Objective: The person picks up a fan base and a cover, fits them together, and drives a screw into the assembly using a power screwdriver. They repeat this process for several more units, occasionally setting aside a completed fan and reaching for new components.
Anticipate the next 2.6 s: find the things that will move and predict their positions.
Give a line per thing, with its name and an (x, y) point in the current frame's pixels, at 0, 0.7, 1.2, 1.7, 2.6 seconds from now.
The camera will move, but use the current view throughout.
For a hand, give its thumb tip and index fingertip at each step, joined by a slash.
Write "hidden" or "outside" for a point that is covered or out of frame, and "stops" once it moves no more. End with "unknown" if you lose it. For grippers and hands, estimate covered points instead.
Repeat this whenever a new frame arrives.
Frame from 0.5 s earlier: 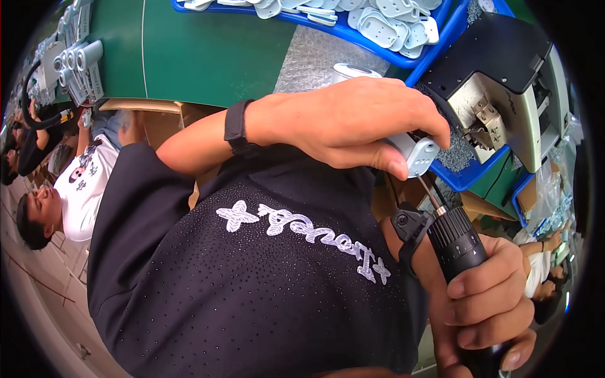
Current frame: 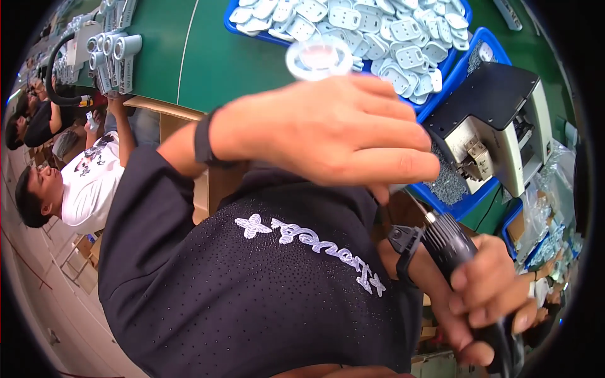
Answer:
black power screwdriver: (458, 257) (380, 70) (439, 100) (463, 163) (443, 188)
light blue handheld fan body: (323, 66) outside outside hidden hidden
light blue handheld fan body: (126, 59) (126, 59) (125, 61) (192, 108) (353, 128)
small light blue plastic cover: hidden hidden (401, 93) (392, 150) hidden
right hand: outside/(522, 334) (384, 99)/(405, 72) (407, 97)/(444, 79) (392, 147)/(436, 112) (389, 186)/(426, 159)

